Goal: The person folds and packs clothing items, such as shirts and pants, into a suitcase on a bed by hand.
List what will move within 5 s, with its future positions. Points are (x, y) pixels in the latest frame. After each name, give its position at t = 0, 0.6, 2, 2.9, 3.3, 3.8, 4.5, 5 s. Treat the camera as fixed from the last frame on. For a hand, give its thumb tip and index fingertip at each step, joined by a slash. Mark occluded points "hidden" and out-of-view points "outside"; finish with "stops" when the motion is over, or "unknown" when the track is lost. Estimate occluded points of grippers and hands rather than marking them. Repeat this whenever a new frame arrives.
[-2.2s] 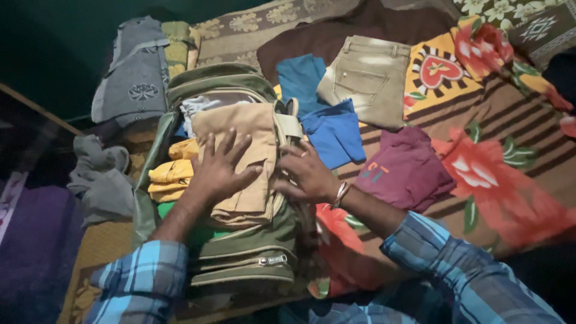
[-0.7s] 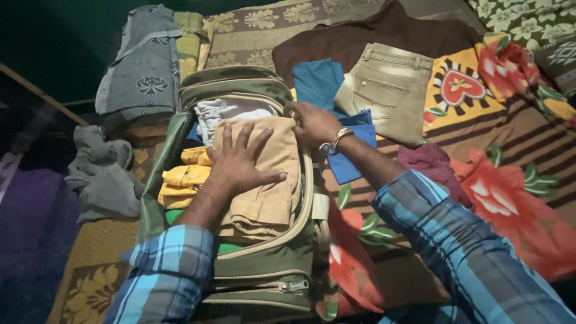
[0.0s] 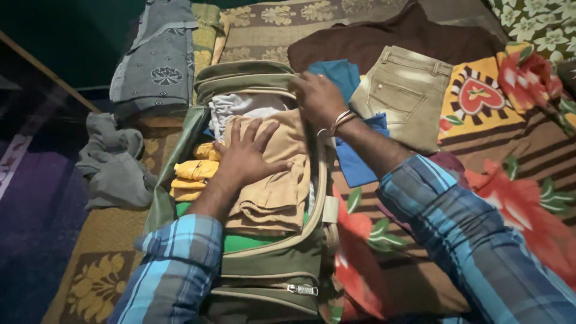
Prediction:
folded tan trousers: (266, 175) (262, 180) (220, 168) (223, 175) (219, 185) (230, 183) (214, 174) (210, 170)
left hand: (290, 172)/(275, 126) (229, 152)/(204, 121) (170, 174)/(156, 151) (191, 144)/(188, 134) (269, 178)/(245, 132) (261, 175)/(238, 132) (281, 160)/(270, 120) (267, 155)/(260, 124)
right hand: (298, 104)/(291, 89) (258, 143)/(241, 108) (207, 207)/(192, 180) (197, 214)/(198, 200) (264, 167)/(264, 127) (276, 161)/(268, 142) (284, 79)/(281, 77) (243, 147)/(243, 112)

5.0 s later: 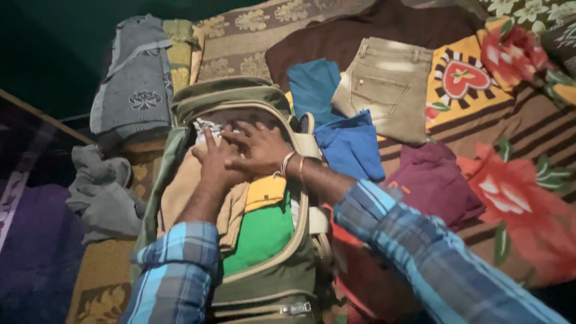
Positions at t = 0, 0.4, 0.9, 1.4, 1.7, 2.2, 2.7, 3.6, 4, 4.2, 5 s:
folded tan trousers: (200, 193) (198, 199) (193, 199) (190, 204) stops
maroon T-shirt: (434, 182) (434, 182) (434, 182) (482, 219) outside (510, 229) (466, 202) (475, 203) (487, 192) (482, 185) (457, 181)
left hand: (255, 170)/(244, 140) (252, 180)/(238, 142) (262, 171)/(240, 131) (274, 163)/(237, 113) (376, 235)/(359, 156) (395, 252)/(367, 214) (372, 203)/(362, 199) (375, 209)/(362, 197) (379, 201)/(359, 182) (389, 214)/(373, 190) (389, 215)/(372, 192)
right hand: (227, 167)/(223, 132) (231, 175)/(226, 140) (418, 161)/(431, 138) (425, 184)/(417, 176) (438, 180)/(424, 164) (420, 181)/(411, 164) (426, 178)/(431, 158) (406, 166)/(411, 154) (400, 168)/(407, 157) (401, 166)/(416, 147) (489, 148)/(503, 128)

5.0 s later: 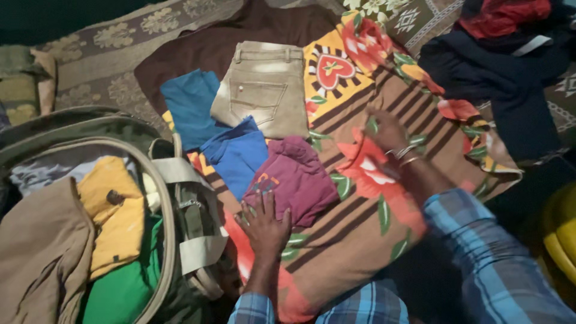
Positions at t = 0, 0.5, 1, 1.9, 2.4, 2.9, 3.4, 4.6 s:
maroon T-shirt: (292, 182) (281, 191) (281, 189) (283, 191) (285, 189) (284, 187) (279, 194) (284, 197)
left hand: (289, 212)/(268, 193) (287, 211)/(266, 192) (279, 207)/(257, 188) (278, 206)/(249, 188) (320, 226)/(311, 207) (309, 209)/(304, 196) (313, 215)/(304, 196) outside/(313, 304)
right hand: (361, 128)/(368, 107) (287, 171)/(290, 144) (288, 170)/(290, 143) (299, 157)/(294, 145) (304, 166)/(295, 151) (310, 169)/(302, 153) (314, 179)/(311, 159) (309, 173)/(314, 157)

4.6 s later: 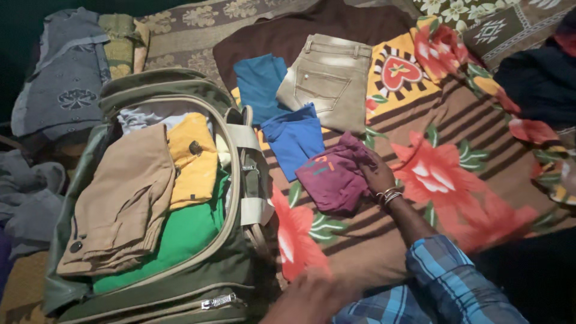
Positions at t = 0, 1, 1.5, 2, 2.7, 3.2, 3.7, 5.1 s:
maroon T-shirt: (337, 175) (309, 157) (309, 157) (309, 157) (309, 157) (340, 163) (370, 153) (161, 132)
olive green travel bag: (160, 198) (167, 199) (156, 184) stops
left hand: (347, 319)/(354, 271) (221, 187)/(214, 133) (224, 177)/(213, 135) (176, 125)/(171, 111) (174, 123)/(160, 108) (172, 122)/(156, 105) (167, 118)/(156, 109) (171, 120)/(131, 86)
right hand: (359, 163)/(366, 149) (227, 126)/(226, 109) (181, 147)/(173, 127) (190, 157)/(185, 128) (300, 148)/(305, 113) (319, 190)/(322, 161) (360, 189)/(358, 165) (228, 135)/(227, 111)

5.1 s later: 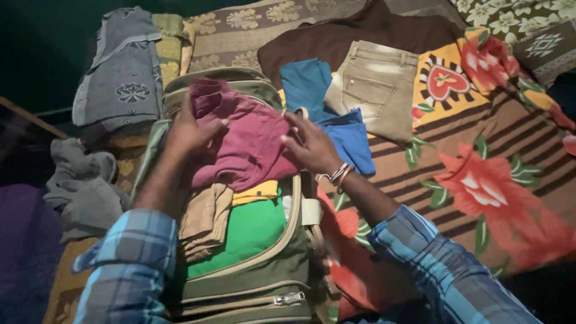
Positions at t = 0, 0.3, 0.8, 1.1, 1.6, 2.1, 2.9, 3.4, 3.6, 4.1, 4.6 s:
maroon T-shirt: (241, 140) (245, 141) (223, 148) (225, 143) (224, 144) (230, 148) (224, 142) (229, 146) (229, 144) (223, 136) (227, 145)
olive green travel bag: (234, 200) (234, 200) (234, 200) (234, 200) (225, 192) (225, 189) (231, 188) stops
left hand: (224, 124)/(187, 88) (220, 119)/(210, 101) (213, 133)/(211, 109) (227, 138)/(234, 120) (236, 144)/(230, 120) (256, 153)/(234, 118) (223, 112)/(211, 98) (223, 121)/(203, 108) (213, 115)/(205, 100) (213, 108)/(195, 98) (214, 113)/(201, 99)
right hand: (283, 142)/(283, 117) (281, 133)/(274, 120) (241, 130)/(235, 111) (258, 120)/(247, 99) (245, 106)/(243, 97) (227, 101)/(228, 90) (238, 147)/(236, 116) (236, 165)/(245, 113) (233, 165)/(247, 111) (230, 179)/(239, 125) (223, 182)/(217, 144)

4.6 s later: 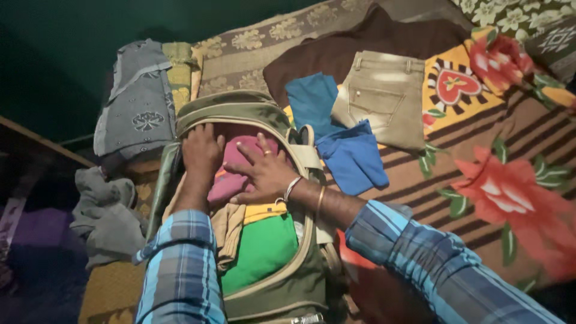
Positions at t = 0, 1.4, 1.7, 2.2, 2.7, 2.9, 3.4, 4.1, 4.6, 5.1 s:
maroon T-shirt: (238, 166) (239, 155) (232, 156) stops
folded royal blue garment: (352, 158) (352, 158) (352, 158) (352, 158) (352, 158) (345, 159) (354, 168) (361, 185) (367, 186) (367, 186)
olive green travel bag: (243, 209) (243, 226) (240, 223) (232, 208) stops
left hand: (223, 135)/(210, 123) (253, 178)/(225, 150) (250, 176)/(222, 150) (246, 179)/(218, 152) (244, 178)/(220, 151) (242, 179)/(219, 151) (242, 177)/(219, 150) (241, 176)/(218, 148) (243, 176)/(221, 149) (243, 179)/(222, 152)
right hand: (235, 202)/(227, 165) (290, 312)/(286, 289) outside/(310, 304) (328, 241)/(320, 217) (358, 205)/(361, 184) (360, 171)/(368, 163) (376, 176)/(378, 160) (361, 196)/(365, 165) (377, 150)/(376, 124) (398, 130)/(392, 117)

